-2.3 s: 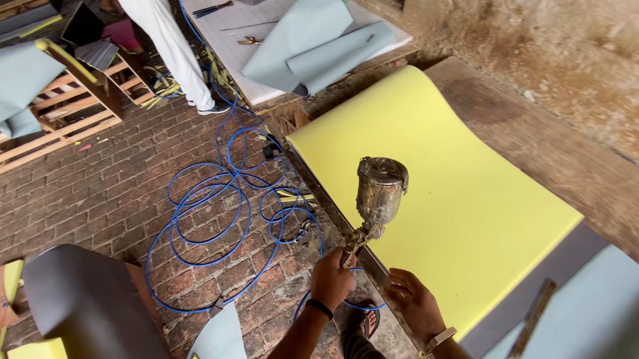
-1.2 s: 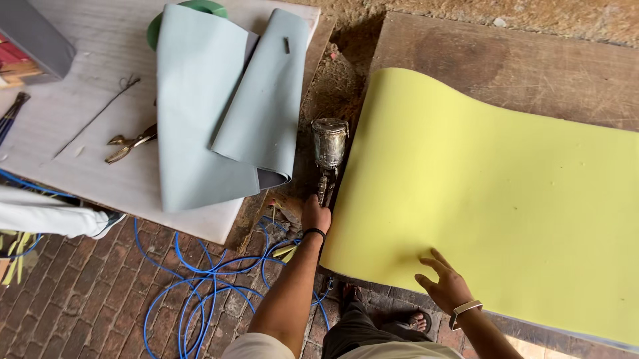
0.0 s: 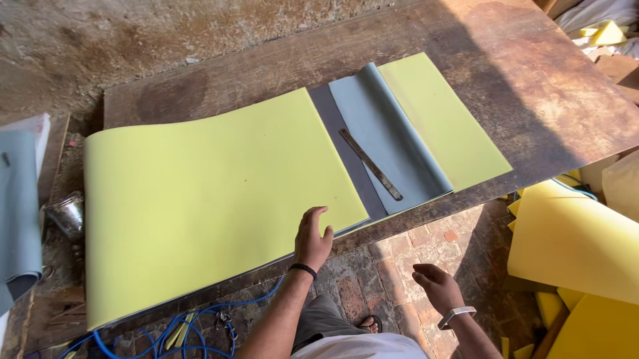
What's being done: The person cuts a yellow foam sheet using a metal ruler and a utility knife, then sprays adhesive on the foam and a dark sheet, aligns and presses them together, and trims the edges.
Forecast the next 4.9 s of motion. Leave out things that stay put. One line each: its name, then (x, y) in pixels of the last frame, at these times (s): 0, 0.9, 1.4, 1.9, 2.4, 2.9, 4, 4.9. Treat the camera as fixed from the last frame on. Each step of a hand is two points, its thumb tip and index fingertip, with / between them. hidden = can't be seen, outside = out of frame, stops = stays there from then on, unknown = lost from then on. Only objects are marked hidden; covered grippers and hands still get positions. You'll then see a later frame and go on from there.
small yellow foam piece: (446, 120) (460, 109) (459, 110) (459, 113) (457, 112) (456, 112) (446, 118) (452, 108)
dark sheet with light blue backing: (377, 145) (388, 130) (390, 135) (396, 128) (389, 133) (383, 133) (375, 147) (381, 144)
left hand: (329, 227)/(324, 208) (422, 189)/(401, 172) (418, 199)/(407, 193) (436, 195)/(416, 185) (430, 198)/(415, 188) (431, 197)/(415, 188) (425, 183)/(412, 183) (398, 125)/(372, 119)
right hand: (415, 274)/(415, 267) (491, 179)/(500, 171) (486, 162)/(486, 154) (484, 162)/(479, 165) (483, 160)/(479, 161) (485, 160)/(482, 159) (480, 164)/(475, 163) (456, 102)/(454, 103)

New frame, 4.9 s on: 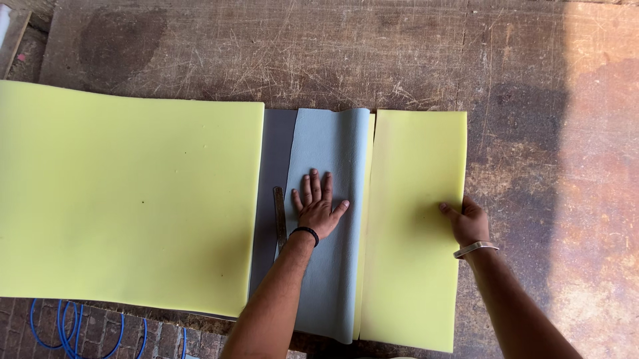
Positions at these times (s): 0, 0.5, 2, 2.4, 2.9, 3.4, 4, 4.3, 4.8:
small yellow foam piece: (414, 227) (413, 227) (406, 229) (423, 212) stops
dark sheet with light blue backing: (313, 221) (313, 221) (303, 227) (322, 234) (317, 225) (331, 227) (334, 235) (324, 241) (295, 244)
left hand: (347, 202)/(327, 174) (346, 202)/(327, 173) (302, 225)/(279, 202) (364, 254)/(350, 213) (362, 171)/(358, 145) (385, 207)/(374, 173) (390, 329)/(379, 287) (335, 324)/(328, 300) (264, 321)/(264, 307)
right hand: (443, 204)/(444, 198) (437, 200)/(439, 194) (433, 250)/(454, 230) (402, 260)/(419, 239) (383, 268)/(405, 240) (406, 285)/(420, 260) (406, 300)/(410, 285) (355, 295)/(350, 277) (308, 291)/(319, 280)

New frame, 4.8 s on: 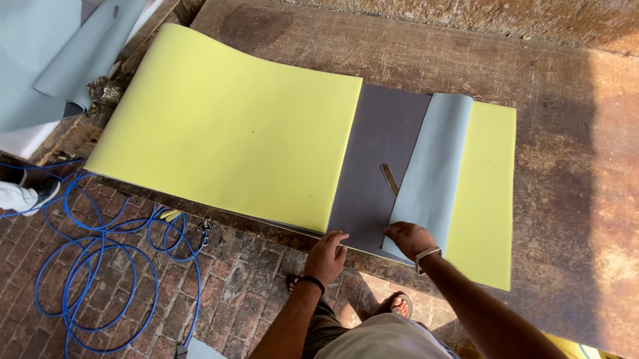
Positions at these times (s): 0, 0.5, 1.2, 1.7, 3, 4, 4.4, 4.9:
metal spray gun: (103, 93) (103, 93) (103, 93) (119, 106) (224, 147) (557, 159) (576, 90) (621, 85)
dark sheet with light blue backing: (394, 175) (384, 154) stops
left hand: (343, 248)/(344, 238) (262, 211)/(264, 199) (152, 170)/(146, 162) (136, 117)/(107, 95) (205, 153)/(203, 88) (398, 223)/(406, 189) (405, 233)/(400, 194) (403, 233)/(396, 194)
right hand: (387, 230)/(392, 229) (339, 217)/(344, 216) (207, 162)/(209, 160) (172, 167)/(177, 164) (234, 194)/(271, 185) (508, 196)/(534, 187) (532, 129)/(541, 124) (566, 124)/(568, 126)

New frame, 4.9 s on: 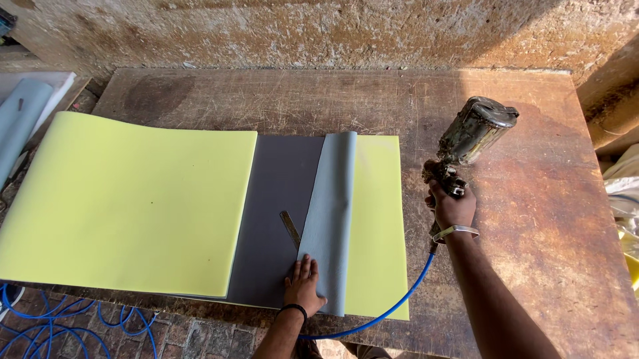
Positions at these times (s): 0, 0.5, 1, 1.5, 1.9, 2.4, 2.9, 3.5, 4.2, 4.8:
metal spray gun: (463, 148) (447, 285) (417, 255) (449, 255) (452, 247) (329, 224) (50, 297) outside outside outside
left hand: (325, 299)/(314, 259) (324, 295)/(315, 253) (322, 297)/(318, 254) (322, 298)/(318, 255) (321, 295)/(317, 254) (293, 310)/(298, 276) (115, 352)/(116, 343) outside (17, 248)/(25, 240) outside
right hand: (434, 182)/(439, 181) (421, 317)/(431, 308) (393, 290)/(399, 287) (419, 291)/(445, 274) (418, 281)/(429, 268) (313, 267)/(341, 242) (119, 352)/(126, 291) (64, 293)/(79, 274) (59, 277)/(79, 264) (74, 285)/(96, 275)

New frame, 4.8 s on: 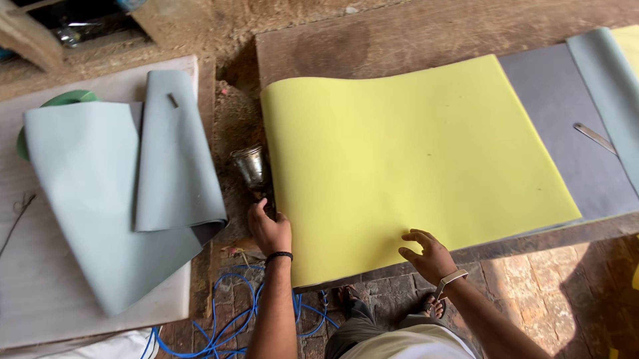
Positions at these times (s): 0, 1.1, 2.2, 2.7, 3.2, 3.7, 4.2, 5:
metal spray gun: (253, 172) (405, 143) hidden hidden hidden hidden hidden hidden
dark sheet with light blue backing: (584, 125) (584, 125) (600, 111) (599, 112) (603, 121) (616, 110) stops
left hand: (280, 209)/(264, 200) (607, 198)/(609, 188) outside outside outside (622, 107)/(607, 86) (606, 67)/(592, 47) (638, 97)/(618, 75)
right hand: (401, 250)/(404, 237) outside outside outside outside outside/(629, 123) (613, 46)/(620, 26) outside

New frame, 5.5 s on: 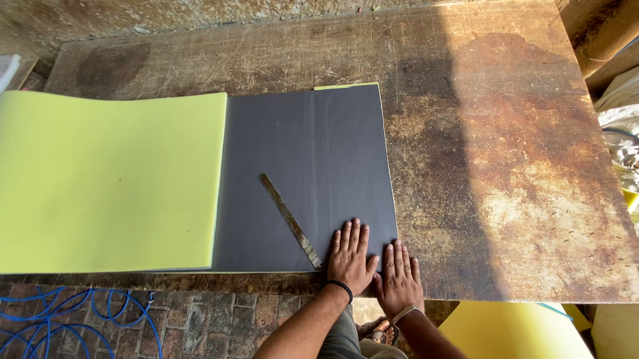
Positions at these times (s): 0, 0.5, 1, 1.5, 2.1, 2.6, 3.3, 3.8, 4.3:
long metal ruler blade: (291, 221) (288, 215) (327, 166) (358, 101) (344, 102) (342, 102) (339, 104) (359, 103) (374, 106)
left hand: (376, 255)/(363, 224) (317, 252)/(293, 231) (341, 190)/(340, 173) (356, 136)/(342, 118) (351, 135)/(333, 119) stops
right hand: (377, 271)/(392, 244) (379, 279)/(391, 250) (356, 206)/(357, 205) (399, 126)/(396, 129) (390, 100)/(383, 100) (387, 102)/(380, 101) (381, 106)/(374, 104) (386, 104)/(378, 104) (413, 103)/(400, 104)

